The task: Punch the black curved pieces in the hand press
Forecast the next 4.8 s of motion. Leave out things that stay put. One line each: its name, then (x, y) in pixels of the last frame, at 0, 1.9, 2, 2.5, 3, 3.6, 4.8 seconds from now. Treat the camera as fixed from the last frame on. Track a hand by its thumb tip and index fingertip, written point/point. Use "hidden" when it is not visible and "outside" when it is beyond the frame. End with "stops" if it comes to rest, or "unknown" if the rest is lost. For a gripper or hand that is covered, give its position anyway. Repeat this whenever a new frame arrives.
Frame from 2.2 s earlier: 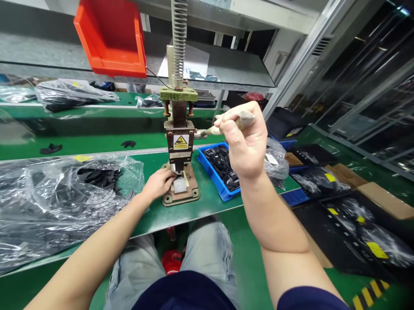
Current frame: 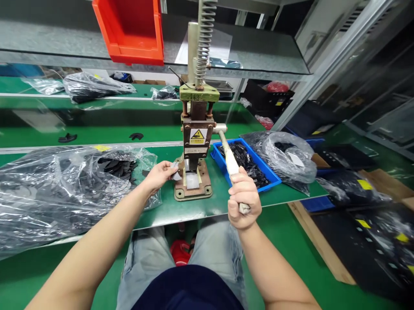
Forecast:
flat black curved piece: (176, 174) (187, 175) (187, 174) (186, 172) hidden hidden hidden
flat black curved piece: hidden hidden hidden hidden (151, 171) (154, 165) (182, 170)
left hand: (181, 167)/(173, 167) (194, 170)/(190, 170) (194, 171)/(190, 170) (184, 162)/(183, 173) (150, 166)/(152, 163) (156, 172)/(151, 171) (188, 169)/(181, 169)
right hand: (229, 201)/(231, 199) (226, 194)/(229, 196) (227, 194)/(230, 195) (228, 194)/(230, 194) (228, 194)/(231, 193) (226, 188)/(233, 190) (228, 192)/(231, 192)

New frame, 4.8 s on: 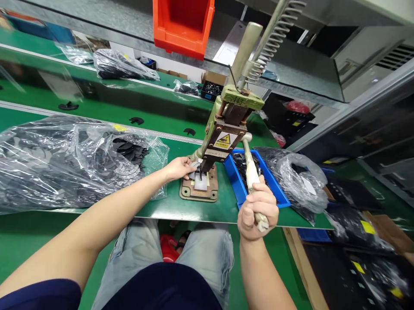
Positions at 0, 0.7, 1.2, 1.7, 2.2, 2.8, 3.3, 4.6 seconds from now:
tape-wrapped press lever: (252, 176) (252, 175) (253, 176) (253, 177) (253, 177) (307, 147) (315, 140) (315, 140)
narrow black curved strip: (201, 173) (201, 173) (201, 173) (201, 173) (201, 173) (200, 175) (206, 209) (199, 205)
flat black curved piece: (193, 169) (195, 173) (192, 170) (192, 170) (193, 172) (192, 174) (192, 203) (194, 206)
left hand: (200, 170)/(192, 167) (202, 173)/(200, 171) (198, 173)/(197, 169) (198, 173)/(194, 170) (200, 174)/(198, 169) (201, 176)/(196, 174) (205, 208)/(197, 204) (204, 201)/(188, 207)
right hand: (247, 206)/(249, 208) (247, 208)/(249, 209) (246, 207)/(248, 208) (246, 209)/(249, 210) (246, 209)/(249, 211) (307, 160)/(330, 127) (197, 215)/(199, 204) (200, 209)/(196, 205)

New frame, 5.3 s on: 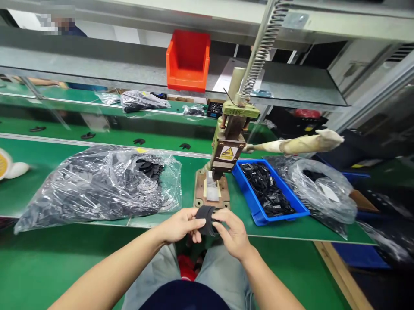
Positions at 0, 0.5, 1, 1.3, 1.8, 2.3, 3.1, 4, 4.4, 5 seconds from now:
tape-wrapped press lever: (294, 146) (294, 146) (294, 146) (294, 146) (294, 146) (294, 146) (294, 146) (293, 147) (279, 168) (257, 182)
narrow black curved strip: (211, 220) (243, 168) hidden hidden hidden hidden hidden hidden hidden hidden
flat black curved piece: (203, 219) (239, 170) hidden hidden hidden hidden hidden hidden hidden hidden
narrow black curved strip: hidden hidden hidden hidden hidden (269, 192) (208, 219) (206, 186) (210, 186) hidden
left hand: (207, 222)/(208, 223) (191, 220)/(189, 224) (191, 221)/(188, 225) (192, 222)/(188, 226) (194, 226)/(187, 228) (194, 225)/(187, 229) (207, 226)/(209, 217) (207, 187)/(203, 186) (209, 186)/(210, 188) (172, 173)/(168, 171)
right hand: (215, 223)/(210, 218) (246, 167)/(245, 166) (238, 155)/(239, 153) (259, 193)/(259, 183) (260, 197)/(264, 193) (263, 191)/(267, 189) (214, 215)/(215, 226) (287, 173)/(310, 143) (282, 175)/(281, 171) (254, 213)/(256, 213)

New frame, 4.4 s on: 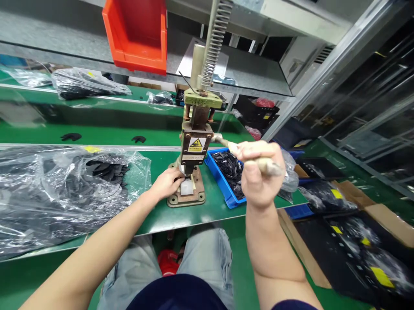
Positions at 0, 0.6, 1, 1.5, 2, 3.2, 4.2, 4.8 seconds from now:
tape-wrapped press lever: (245, 155) (227, 169) stops
flat black curved piece: hidden hidden (127, 165) (141, 165) (176, 175) hidden hidden hidden
flat black curved piece: hidden hidden hidden hidden hidden hidden (134, 173) (151, 176)
left hand: (183, 178)/(184, 180) (140, 169)/(136, 168) (132, 168)/(122, 165) (145, 167)/(140, 173) (181, 173)/(173, 178) (177, 179)/(175, 180) (134, 181)/(134, 172) (154, 168)/(147, 171)
right hand: (247, 161)/(246, 157) (225, 200)/(227, 199) stops

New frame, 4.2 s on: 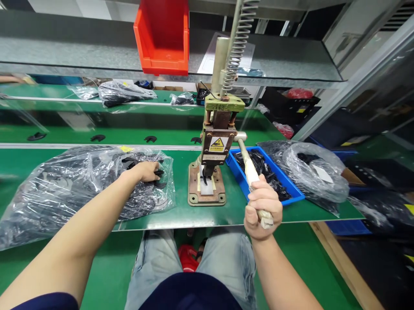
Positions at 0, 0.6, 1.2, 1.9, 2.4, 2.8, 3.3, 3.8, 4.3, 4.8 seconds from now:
tape-wrapped press lever: (251, 172) (251, 173) (250, 173) (250, 174) (249, 172) (249, 172) (255, 168) (297, 127) stops
narrow black curved strip: (205, 177) (205, 177) (205, 177) (205, 177) (205, 177) (205, 177) (205, 177) (198, 190) (205, 209) (200, 205)
flat black curved piece: (158, 172) (172, 176) (187, 176) (197, 176) (198, 176) (197, 177) (199, 178) (188, 190) (195, 208) (192, 205)
left hand: (158, 179)/(158, 171) (176, 168)/(169, 171) (193, 175)/(186, 175) (202, 175)/(194, 177) (201, 175)/(194, 176) (202, 176)/(197, 175) (202, 176)/(199, 176) (194, 187)/(185, 191) (202, 203)/(194, 208) (200, 199)/(191, 198)
right hand: (247, 206)/(251, 204) (246, 206)/(252, 206) (246, 206)/(252, 205) (247, 206)/(253, 206) (246, 205)/(254, 207) (247, 204)/(255, 207) (256, 194)/(267, 188) (216, 190)/(219, 182) (199, 208)/(201, 207) (203, 210)/(200, 206)

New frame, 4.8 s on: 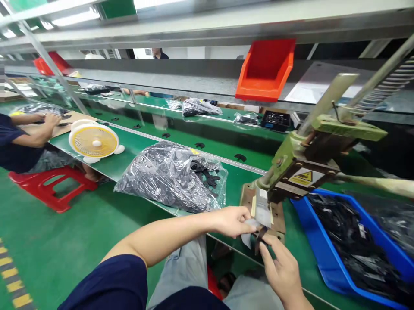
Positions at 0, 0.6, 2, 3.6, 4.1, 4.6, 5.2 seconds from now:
narrow black curved strip: (260, 239) (264, 250) hidden hidden hidden hidden hidden
flat black curved piece: (250, 232) (255, 243) hidden hidden hidden hidden hidden
left hand: (263, 231)/(249, 225) (267, 239)/(249, 233) (265, 188)/(266, 186) (253, 245)/(250, 221) (252, 241)/(249, 220) (247, 242)/(249, 227) (247, 261)/(254, 255)
right hand: (261, 245)/(258, 239) (262, 251)/(258, 247) (298, 256)/(294, 252) unknown

